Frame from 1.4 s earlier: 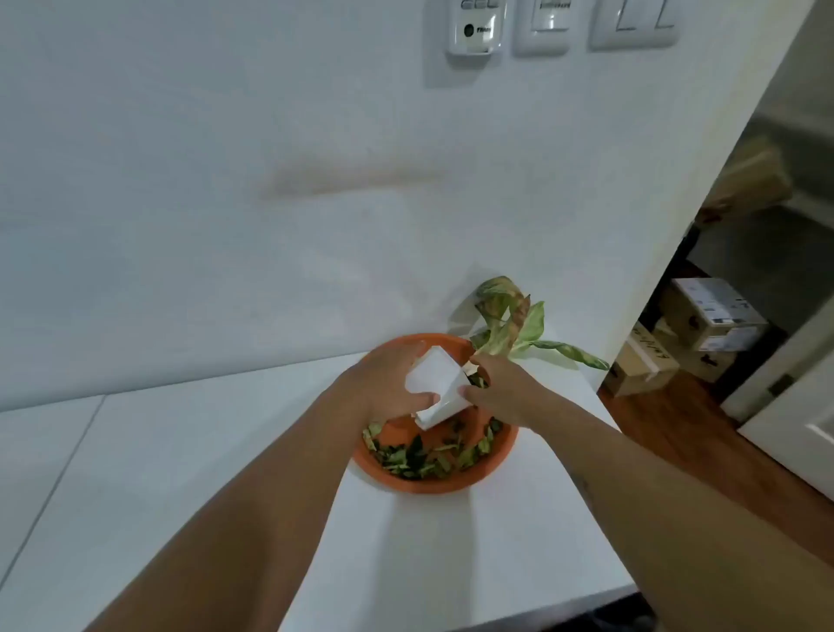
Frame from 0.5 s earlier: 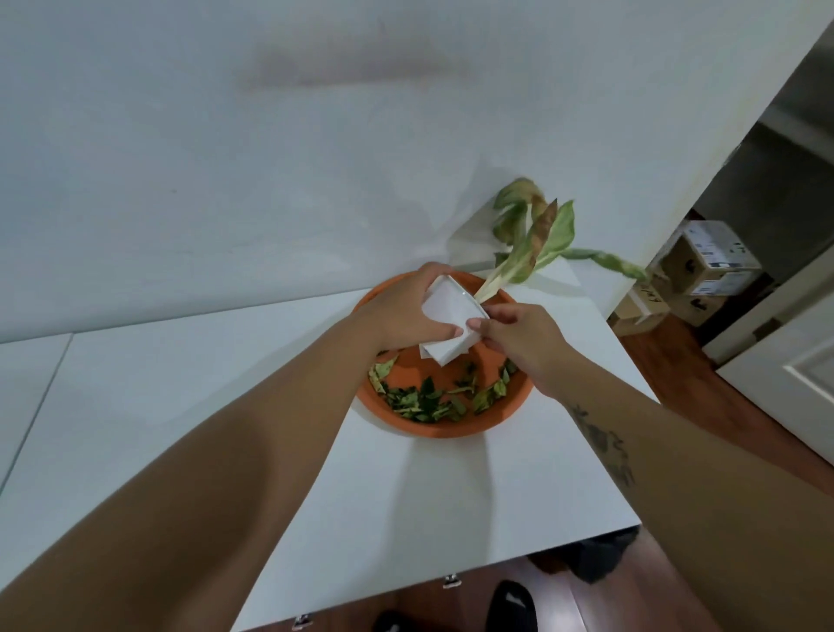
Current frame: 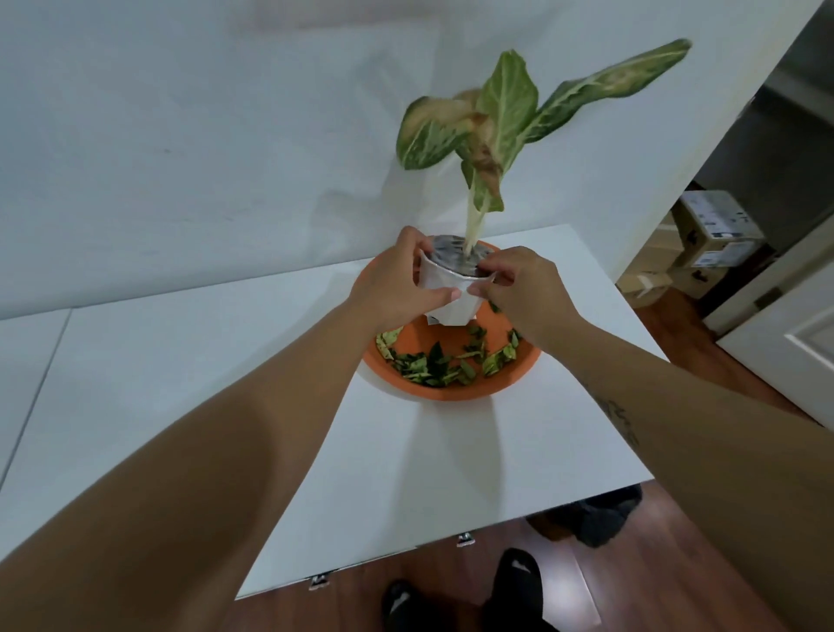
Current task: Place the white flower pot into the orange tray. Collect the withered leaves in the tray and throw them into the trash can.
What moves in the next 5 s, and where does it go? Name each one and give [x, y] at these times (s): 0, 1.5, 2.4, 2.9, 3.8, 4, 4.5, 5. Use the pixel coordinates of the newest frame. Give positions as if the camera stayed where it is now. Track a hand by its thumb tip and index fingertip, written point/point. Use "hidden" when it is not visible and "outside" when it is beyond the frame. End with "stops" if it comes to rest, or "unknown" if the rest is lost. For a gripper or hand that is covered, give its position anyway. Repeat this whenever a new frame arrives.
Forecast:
large bunch of leaf scraps: [420, 365] [427, 352] [424, 351] [423, 347] [434, 329] [435, 330] [469, 334] [627, 341]
large bunch of leaf scraps: [490, 358] [479, 345] [471, 356] [465, 360] [491, 333] [493, 334] [535, 315] [690, 312]
left hand: [463, 294]/[432, 252] [450, 367]/[435, 339] [446, 379]/[438, 337] [424, 362]/[431, 351] [444, 324]/[444, 312] [447, 328]/[446, 315] [490, 332]/[486, 321] [670, 341]/[669, 334]
right hand: [474, 287]/[474, 265] [476, 362]/[471, 345] [480, 374]/[450, 353] [478, 360]/[452, 359] [491, 330]/[490, 326] [492, 332]/[491, 327] [546, 318]/[539, 311] [722, 319]/[723, 313]

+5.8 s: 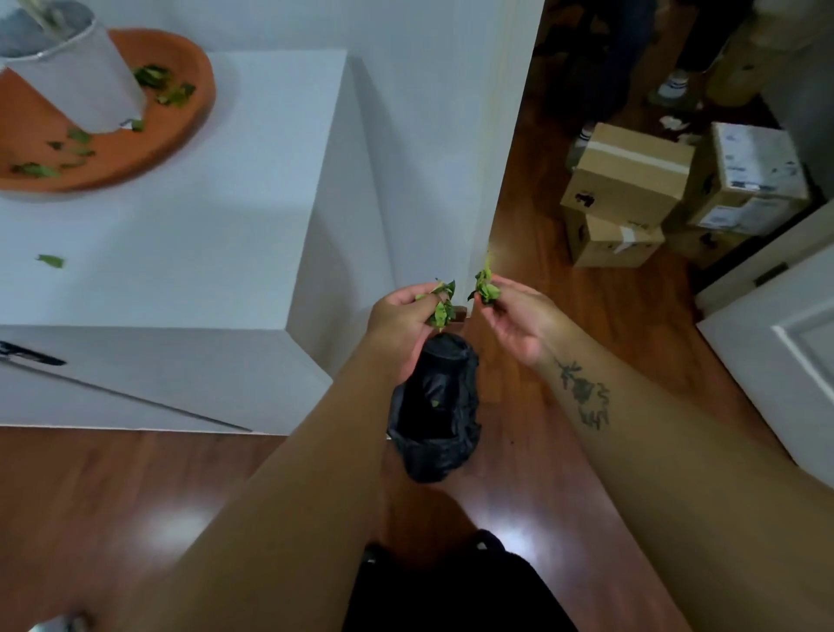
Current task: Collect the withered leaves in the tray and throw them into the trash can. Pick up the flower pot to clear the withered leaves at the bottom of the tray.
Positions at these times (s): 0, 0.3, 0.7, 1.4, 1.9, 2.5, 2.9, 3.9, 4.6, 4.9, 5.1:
white flower pot with plant: [76, 72] [76, 72] [76, 72] [76, 72] [76, 72] [76, 72] [76, 72] [44, 49] outside outside outside
large bunch of leaf scraps: [442, 308] [433, 343] [420, 378] [427, 398] [427, 398] [427, 398] hidden hidden hidden hidden hidden
large bunch of leaf scraps: [485, 287] [470, 326] [447, 366] [434, 404] [434, 404] [434, 404] hidden hidden hidden hidden hidden
small bunch of dark green leaf scraps: [164, 86] [164, 86] [164, 86] [164, 86] [164, 86] [164, 86] [164, 86] [164, 86] [165, 134] [111, 118] [132, 132]
left hand: [443, 299]/[445, 292] [437, 338]/[437, 333] [423, 373]/[421, 367] [422, 338]/[423, 340] [410, 190]/[412, 192] [11, 168]/[3, 168] outside [31, 73]/outside outside outside outside
right hand: [483, 286]/[480, 279] [467, 327]/[465, 322] [443, 367]/[441, 362] [456, 329]/[454, 330] [453, 175]/[451, 179] [113, 173]/[127, 175] [31, 274]/[43, 264] [128, 107]/[147, 81] [96, 86]/[98, 55] [76, 117]/[101, 110] [75, 75]/[96, 48]

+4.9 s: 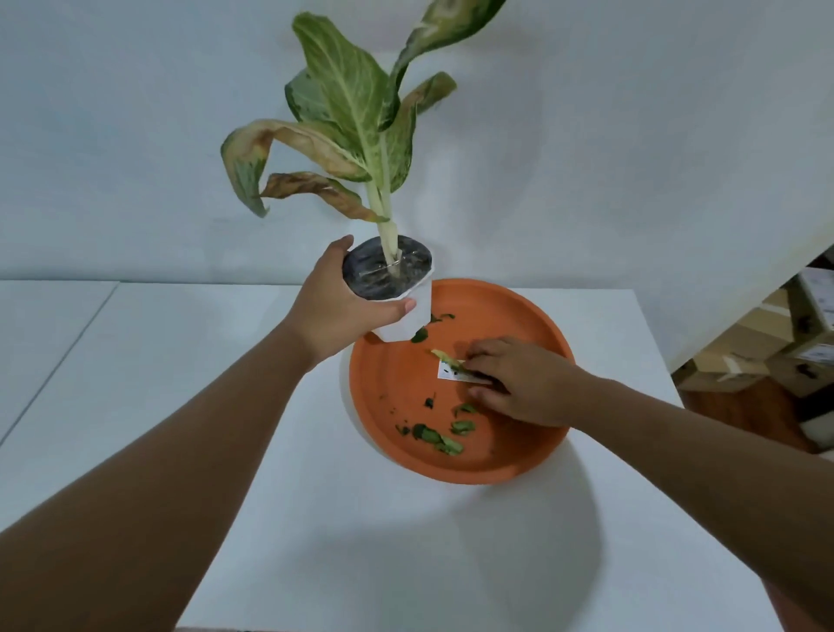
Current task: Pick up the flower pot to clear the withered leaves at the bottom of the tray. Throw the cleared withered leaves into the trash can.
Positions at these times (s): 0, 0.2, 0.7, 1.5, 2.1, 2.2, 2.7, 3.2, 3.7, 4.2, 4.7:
white flower pot with plant: [391, 285] [385, 282] [362, 281] [404, 292] [438, 316] stops
small bunch of light green leaf scraps: [437, 439] [437, 439] [437, 439] [437, 439] [439, 435] [441, 434] [446, 423] [451, 421] [450, 415] [442, 414] [449, 392]
small bunch of dark green leaf scraps: [477, 375] [478, 378] [472, 387] [462, 402] [477, 434] [482, 425] [483, 427] [485, 426] [481, 424] [472, 421] [493, 392]
left hand: [415, 304]/[355, 236] [408, 301]/[349, 234] [386, 299]/[322, 231] [432, 311]/[368, 246] [467, 347]/[409, 277] [468, 362]/[400, 293] [468, 449]/[434, 375] [458, 435]/[463, 401] [466, 439]/[459, 400] [442, 419]/[449, 414] [440, 392]/[449, 382]
right hand: [471, 387]/[459, 363] [446, 337]/[442, 302] [422, 352]/[412, 316] [453, 410]/[441, 368] [464, 447]/[445, 399] [474, 443]/[463, 384] [499, 443]/[488, 380] [495, 432]/[469, 391] [484, 438]/[478, 397] [482, 425]/[469, 400] [490, 397]/[494, 399]

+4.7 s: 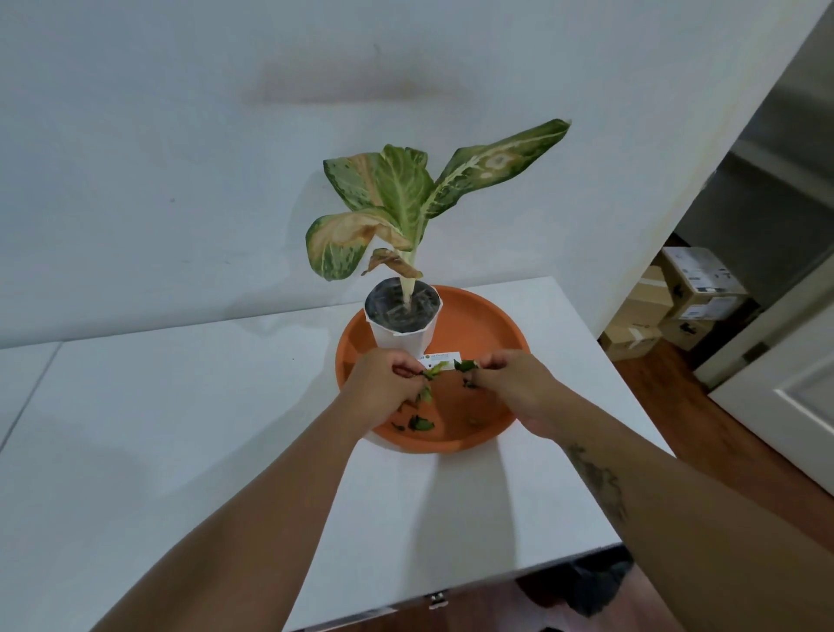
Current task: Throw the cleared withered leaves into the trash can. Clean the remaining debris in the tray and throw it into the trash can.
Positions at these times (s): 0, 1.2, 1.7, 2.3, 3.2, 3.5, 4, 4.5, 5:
small bunch of light green leaf scraps: [429, 379] [678, 382] [712, 409] [609, 492] [662, 516] [662, 516] hidden hidden hidden
small bunch of dark green leaf scraps: [467, 370] [697, 360] [712, 392] [640, 477] hidden hidden hidden hidden hidden
left hand: [422, 381]/[427, 371] [672, 386]/[663, 380] [710, 409]/[702, 403] [613, 497]/[611, 496] [666, 456]/[677, 455] [704, 361]/[699, 360] [421, 371]/[428, 370] [348, 378]/[337, 377] [346, 375]/[337, 375]
right hand: [465, 374]/[469, 375] [699, 369]/[690, 364] [717, 399]/[701, 395] [638, 482]/[640, 480] [677, 435]/[673, 437] [683, 349]/[673, 348] [475, 362]/[466, 355] [388, 420]/[382, 421] [408, 412]/[386, 392]

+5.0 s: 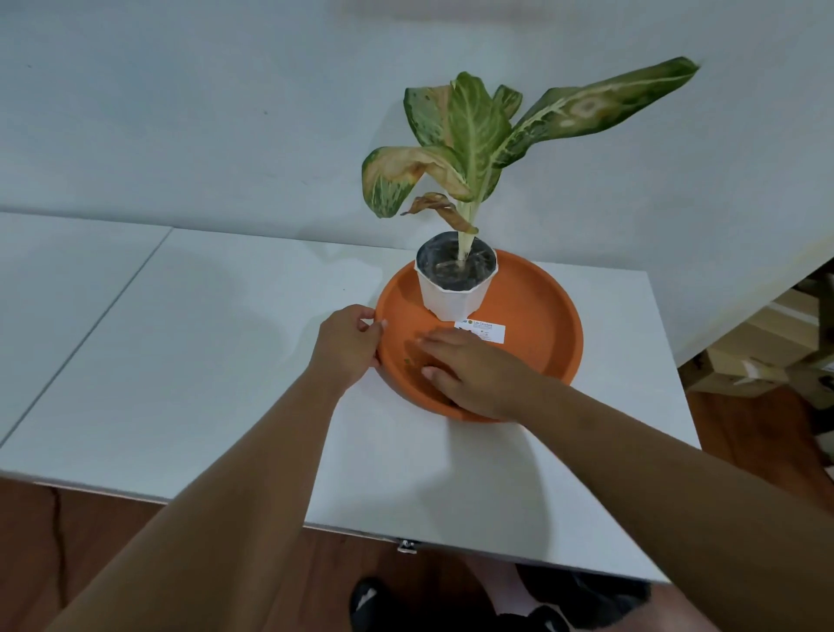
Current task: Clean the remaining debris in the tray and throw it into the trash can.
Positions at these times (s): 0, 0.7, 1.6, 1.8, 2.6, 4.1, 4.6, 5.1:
pinch of leaf debris: hidden hidden [481, 398] [484, 399] [461, 377] [466, 385] [446, 374] [453, 373]
pinch of leaf debris: hidden hidden hidden [500, 400] [488, 385] [508, 365] [485, 387] [487, 379]
left hand: [382, 316]/[376, 315] [379, 318]/[378, 315] [385, 314]/[376, 303] [459, 367]/[447, 356] [446, 375]/[458, 378] [457, 383]/[462, 385] [437, 368]/[440, 376] [449, 369]/[447, 378]
right hand: [426, 368]/[414, 343] [397, 393]/[396, 354] [498, 403]/[477, 379] [523, 400]/[507, 377] [496, 387]/[493, 387] [509, 363]/[510, 366] [488, 380]/[491, 385] [491, 375]/[500, 380]

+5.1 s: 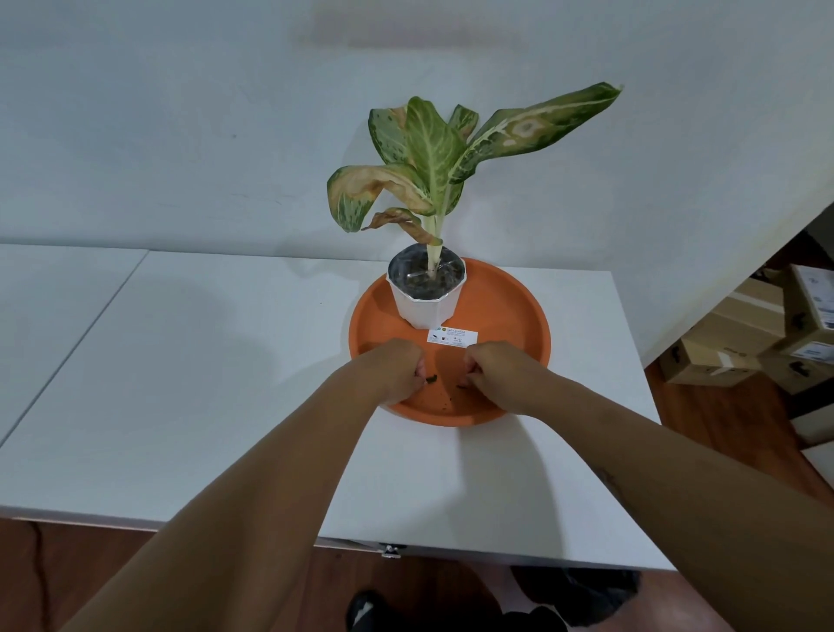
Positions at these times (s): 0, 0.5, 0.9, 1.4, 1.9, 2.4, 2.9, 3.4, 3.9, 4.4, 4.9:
pinch of leaf debris: [429, 379] [413, 360] [428, 379] [417, 353] [429, 336] [560, 376] [771, 449] [710, 511] hidden hidden hidden
pinch of leaf debris: [461, 383] [459, 380] [446, 395] [463, 368] [470, 350] [595, 378] [764, 452] [740, 512] hidden hidden hidden
left hand: [424, 375]/[423, 384] [408, 356]/[411, 364] [423, 374]/[425, 381] [411, 352]/[412, 362] [428, 341]/[428, 348] [557, 379]/[554, 391] [764, 454]/[762, 461] [699, 507]/[712, 518] [630, 537]/[617, 533] [616, 525]/[618, 528] [766, 494]/[783, 507]
right hand: [465, 379]/[474, 383] [465, 375]/[468, 382] [448, 387]/[438, 386] [469, 360]/[469, 366] [469, 350]/[468, 355] [603, 381]/[599, 389] [775, 455]/[759, 457] [741, 507]/[735, 510] [644, 530]/[639, 536] [663, 540]/[659, 543] [783, 467]/[772, 471]

